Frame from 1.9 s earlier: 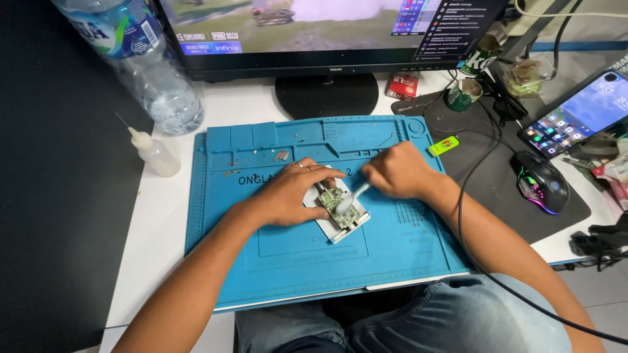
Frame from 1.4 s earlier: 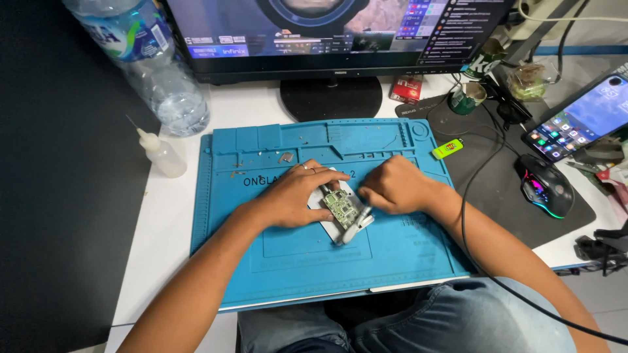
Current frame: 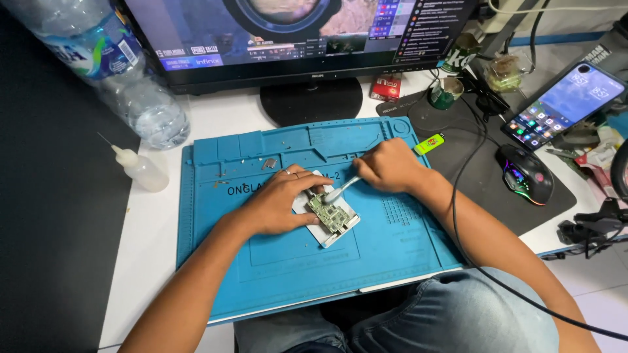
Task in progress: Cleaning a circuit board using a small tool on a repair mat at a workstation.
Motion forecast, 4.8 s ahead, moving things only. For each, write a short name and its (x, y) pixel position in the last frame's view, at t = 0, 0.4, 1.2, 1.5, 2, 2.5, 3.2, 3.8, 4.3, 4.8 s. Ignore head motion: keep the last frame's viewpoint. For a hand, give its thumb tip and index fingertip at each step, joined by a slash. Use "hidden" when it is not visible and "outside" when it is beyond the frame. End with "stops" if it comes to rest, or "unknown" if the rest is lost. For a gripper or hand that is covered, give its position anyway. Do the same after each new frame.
pale blue toothbrush: (343, 187) (344, 188) (340, 187) (341, 191) (338, 194) (336, 212) (336, 215) (337, 188) (337, 200) (335, 203)
right hand: (352, 162)/(377, 174) (353, 165)/(377, 174) (352, 159)/(376, 174) (347, 169)/(372, 180) (345, 169)/(367, 183) (338, 185)/(362, 195) (337, 186)/(365, 198) (346, 165)/(370, 179) (343, 173)/(367, 186) (340, 177)/(365, 189)

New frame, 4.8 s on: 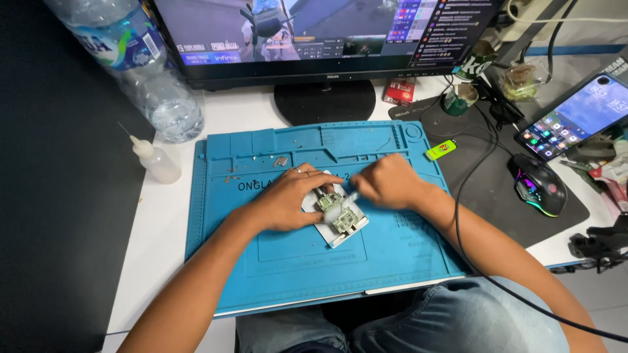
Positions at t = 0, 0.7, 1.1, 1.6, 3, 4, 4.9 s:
pale blue toothbrush: (344, 204) (345, 200) (350, 200) (350, 195) (349, 191) (347, 218) (349, 192)
right hand: (351, 179)/(375, 191) (352, 175)/(376, 190) (353, 175)/(381, 188) (360, 169)/(384, 183) (359, 166)/(382, 180) (347, 189)/(375, 202) (358, 169)/(383, 182)

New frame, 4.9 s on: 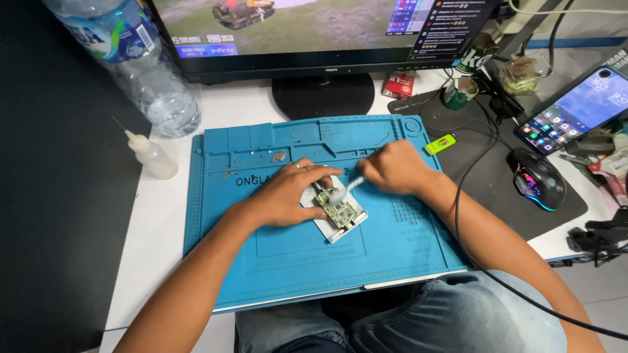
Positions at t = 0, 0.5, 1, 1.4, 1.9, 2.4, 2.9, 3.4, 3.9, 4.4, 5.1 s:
pale blue toothbrush: (348, 187) (350, 179) (347, 210) (347, 211) (348, 185) (346, 196) (344, 198) (348, 180) (348, 190) (348, 214) (346, 195)
right hand: (357, 164)/(383, 177) (362, 157)/(389, 170) (348, 182)/(378, 194) (348, 182)/(379, 195) (357, 164)/(385, 177) (353, 170)/(381, 185) (350, 175)/(380, 186) (362, 156)/(386, 170) (357, 165)/(379, 181) (348, 183)/(371, 195) (351, 169)/(377, 185)

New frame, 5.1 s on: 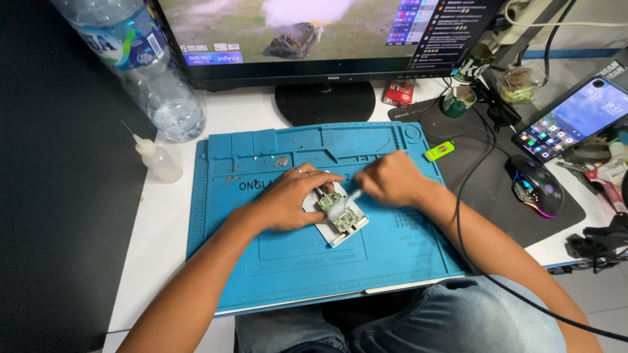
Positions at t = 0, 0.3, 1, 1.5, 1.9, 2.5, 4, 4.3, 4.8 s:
pale blue toothbrush: (347, 201) (349, 186) (350, 196) (351, 185) (349, 190) (350, 219) (352, 210) (349, 213) (354, 205)
right hand: (353, 175)/(377, 191) (361, 164)/(385, 178) (355, 175)/(378, 186) (363, 162)/(387, 175) (360, 166)/(386, 178) (349, 190)/(373, 202) (355, 181)/(380, 195) (354, 183)/(381, 197) (357, 179)/(381, 193)

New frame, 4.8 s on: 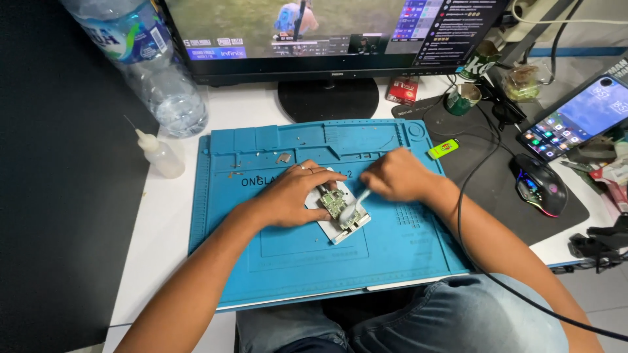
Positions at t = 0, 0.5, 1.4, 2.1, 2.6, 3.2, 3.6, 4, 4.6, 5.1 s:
pale blue toothbrush: (357, 202) (362, 189) (353, 206) (362, 190) (355, 199) (362, 194) (361, 197) (359, 193) (352, 214) (356, 193)
right hand: (360, 175)/(383, 190) (368, 167)/(394, 174) (357, 178)/(382, 191) (366, 168)/(388, 181) (359, 173)/(383, 188) (367, 168)/(392, 179) (365, 172)/(390, 183) (363, 169)/(387, 184) (354, 189)/(379, 195) (363, 170)/(389, 178)

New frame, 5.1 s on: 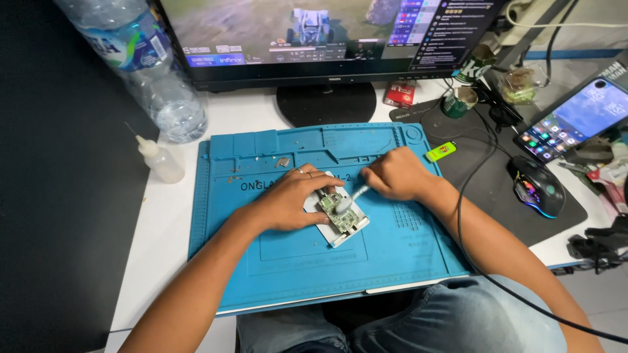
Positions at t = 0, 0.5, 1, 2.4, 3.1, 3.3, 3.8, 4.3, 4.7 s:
pale blue toothbrush: (354, 196) (349, 200) (345, 216) (352, 196) (357, 195) (352, 218) (359, 194) (354, 211) (351, 216)
right hand: (361, 174)/(387, 181) (357, 175)/(379, 189) (349, 190)/(376, 200) (359, 172)/(384, 184) (364, 170)/(383, 181) (352, 187)/(373, 200) (365, 169)/(388, 180) (354, 185)/(378, 195) (352, 187)/(374, 199)

